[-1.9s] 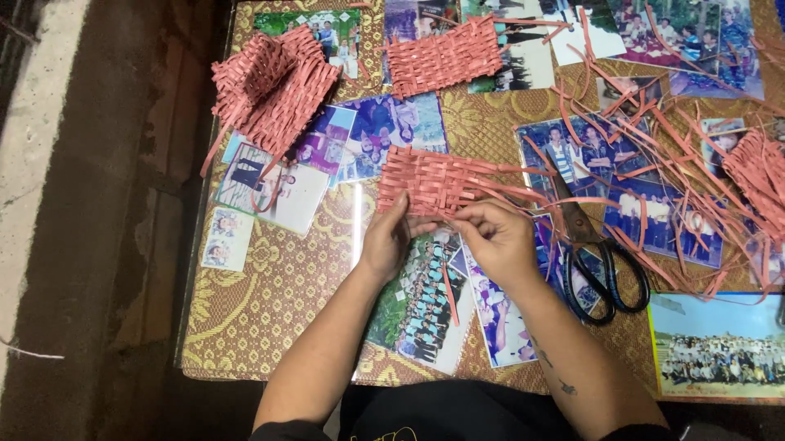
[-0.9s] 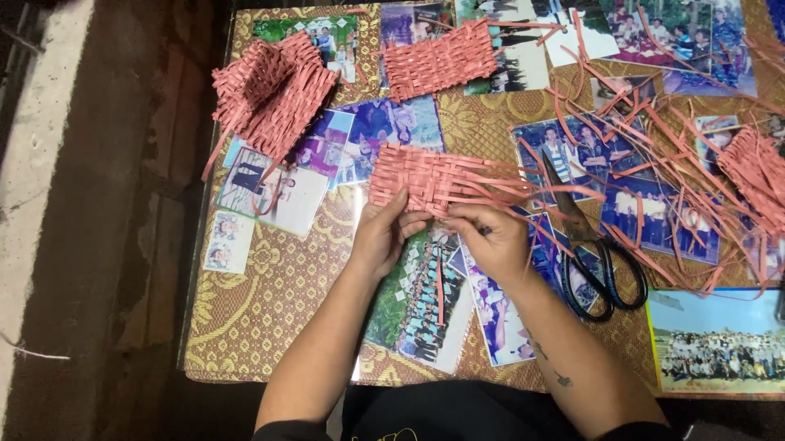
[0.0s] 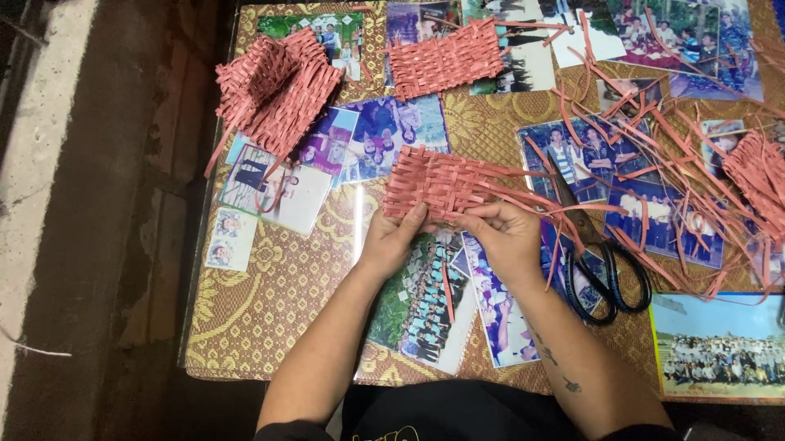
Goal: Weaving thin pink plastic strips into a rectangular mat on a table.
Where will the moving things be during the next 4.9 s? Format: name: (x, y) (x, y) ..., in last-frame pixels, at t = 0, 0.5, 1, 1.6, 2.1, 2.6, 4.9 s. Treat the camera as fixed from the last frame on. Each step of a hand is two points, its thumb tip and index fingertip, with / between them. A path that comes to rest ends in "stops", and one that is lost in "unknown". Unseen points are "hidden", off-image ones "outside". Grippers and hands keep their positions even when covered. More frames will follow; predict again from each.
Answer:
pink woven mat with loose strip ends: (434, 187) (415, 176) (428, 183) (429, 186) (417, 179) (431, 190) (418, 156)
left hand: (425, 204)/(435, 202) (400, 181)/(415, 191) (414, 195)/(421, 208) (435, 203)/(438, 212) (415, 198)/(418, 201) (434, 206)/(434, 229) (404, 178)/(401, 168)
right hand: (459, 215)/(465, 206) (438, 228)/(440, 215) (446, 227)/(451, 215) (448, 225)/(469, 225) (442, 225)/(446, 213) (454, 223)/(447, 222) (605, 275)/(605, 279)

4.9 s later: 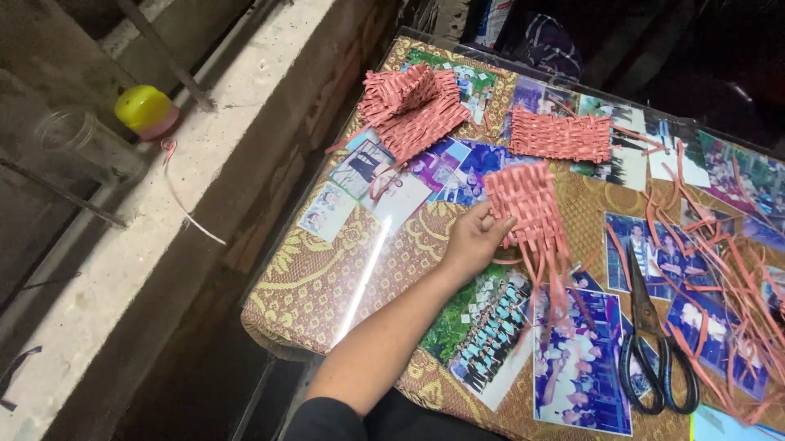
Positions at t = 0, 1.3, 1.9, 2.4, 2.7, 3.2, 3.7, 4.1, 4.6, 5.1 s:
pink woven mat with loose strip ends: (525, 208) (556, 246) (564, 253) (576, 258) (577, 254) (549, 251) (567, 254) (554, 254) (552, 245) (545, 240)
left hand: (507, 222)/(504, 213) (535, 272)/(531, 273) (546, 278)/(535, 278) (557, 295)/(558, 277) (548, 285)/(550, 272) (524, 262)/(531, 261) (539, 267)/(549, 271) (519, 248)/(530, 258) (529, 256)/(525, 269) (530, 241)/(523, 264)
right hand: (714, 356)/(712, 358) (535, 264)/(548, 252) (553, 272)/(558, 282) (578, 259)/(584, 250) (572, 261)/(577, 248) (547, 262)/(543, 263) (562, 266)/(557, 265) (542, 272)/(533, 269) (535, 271)/(532, 270) (535, 271)/(532, 268)

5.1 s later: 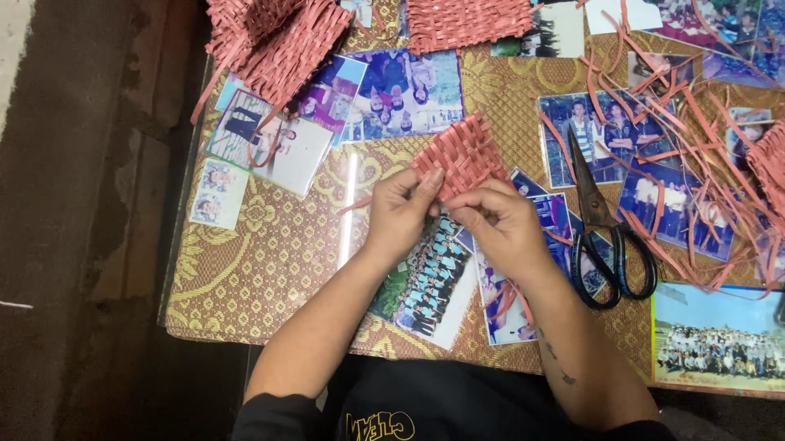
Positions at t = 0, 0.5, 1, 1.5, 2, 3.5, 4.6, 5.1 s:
pink woven mat with loose strip ends: (459, 164) (457, 168) (465, 169) (469, 177) (477, 170) (426, 119) (460, 164) (462, 167)
left hand: (441, 170)/(441, 198) (440, 169)/(440, 190) (442, 173)/(445, 200) (447, 179)/(447, 213) (454, 185)/(453, 210) (396, 143)/(396, 140) (457, 202)/(455, 190) (452, 202)/(450, 193)
right hand: (454, 205)/(451, 202) (468, 194)/(463, 203) (461, 200)/(459, 207) (460, 206)/(461, 213) (460, 203)/(459, 205) (456, 197)/(460, 173) (497, 179)/(493, 180) (494, 188)/(487, 190)

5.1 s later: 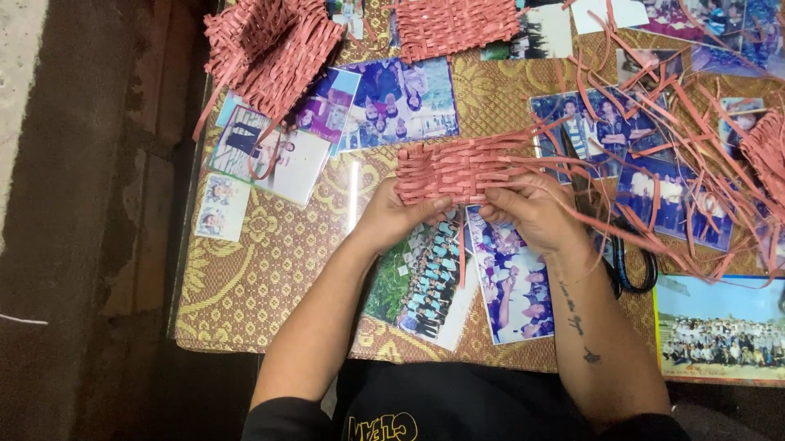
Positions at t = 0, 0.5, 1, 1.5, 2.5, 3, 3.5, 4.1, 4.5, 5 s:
pink woven mat with loose strip ends: (457, 169) (449, 165) (451, 172) (455, 165) (441, 175) (435, 173) (434, 152) (437, 150) (428, 151) (425, 151)
left hand: (449, 204)/(448, 195) (447, 198)/(445, 187) (395, 162)/(441, 192) (444, 188)/(439, 189) (451, 186)/(457, 194) (421, 155)/(451, 198) (448, 201)/(451, 181) (451, 208)/(453, 185) (447, 208)/(448, 183) (450, 196)/(449, 176)
right hand: (491, 188)/(484, 191) (484, 186)/(483, 186) (482, 194)/(479, 191) (492, 189)/(492, 191) (488, 182)/(486, 185) (467, 191)/(462, 190) (455, 210)/(454, 195) (453, 225)/(463, 193) (453, 242)/(459, 197) (464, 234)/(465, 210)

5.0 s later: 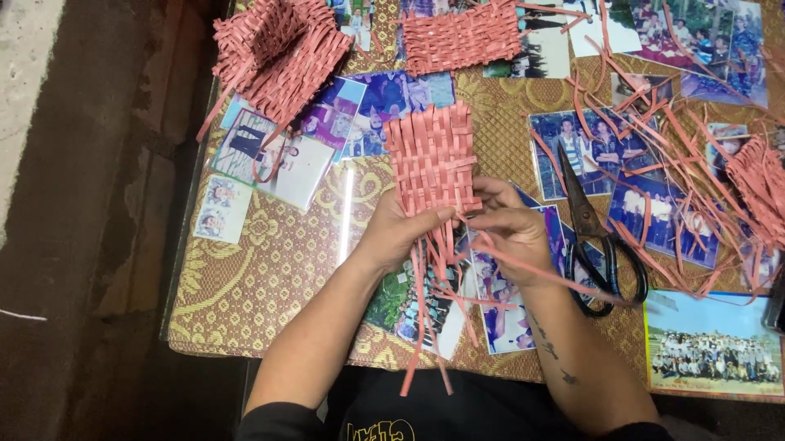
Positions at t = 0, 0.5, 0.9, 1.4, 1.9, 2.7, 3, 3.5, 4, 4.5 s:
pink woven mat with loose strip ends: (433, 163) (419, 154) (420, 155) (414, 150) (407, 146) (429, 159) (434, 173) (433, 179) (430, 172) (418, 166)
left hand: (456, 208)/(455, 188) (442, 192)/(440, 179) (446, 197)/(440, 185) (440, 191)/(435, 186) (438, 178)/(434, 175) (447, 193)/(446, 192) (449, 202)/(447, 210) (446, 206)/(447, 212) (449, 207)/(453, 206) (447, 186)/(449, 179)
right hand: (468, 245)/(469, 222) (447, 242)/(444, 236) (461, 239)/(465, 230) (555, 194)/(546, 195) (481, 201)/(477, 207) (459, 204)/(460, 219) (459, 205)/(460, 221) (461, 207)/(459, 222) (460, 199)/(458, 222) (450, 205)/(456, 197)

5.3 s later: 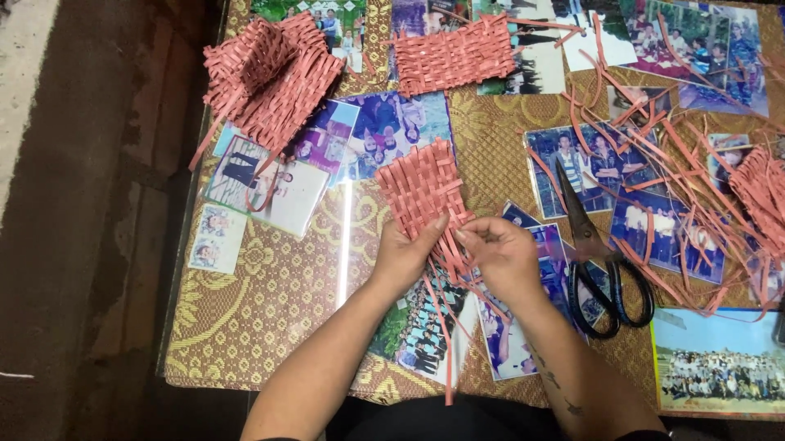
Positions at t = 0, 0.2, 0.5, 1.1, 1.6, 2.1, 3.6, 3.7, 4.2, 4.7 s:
pink woven mat with loose strip ends: (423, 191) (420, 194) (430, 194) (449, 209) (466, 226) (482, 243) (492, 253) (493, 256) (465, 215) (450, 206)
left hand: (444, 218)/(446, 211) (446, 224)/(446, 216) (452, 229)/(449, 220) (465, 244)/(462, 244) (464, 266)/(462, 269) (477, 277)/(477, 278) (484, 294)/(478, 294) (485, 293)/(479, 295) (469, 254)/(469, 245) (459, 245)/(459, 234)
right hand: (457, 238)/(458, 232) (453, 236)/(463, 230) (481, 219)/(487, 216) (462, 235)/(461, 227) (504, 213)/(502, 216) (543, 207)/(545, 201) (545, 197)/(549, 201) (544, 201)/(545, 206) (569, 266)/(549, 261) (530, 239)/(516, 240)

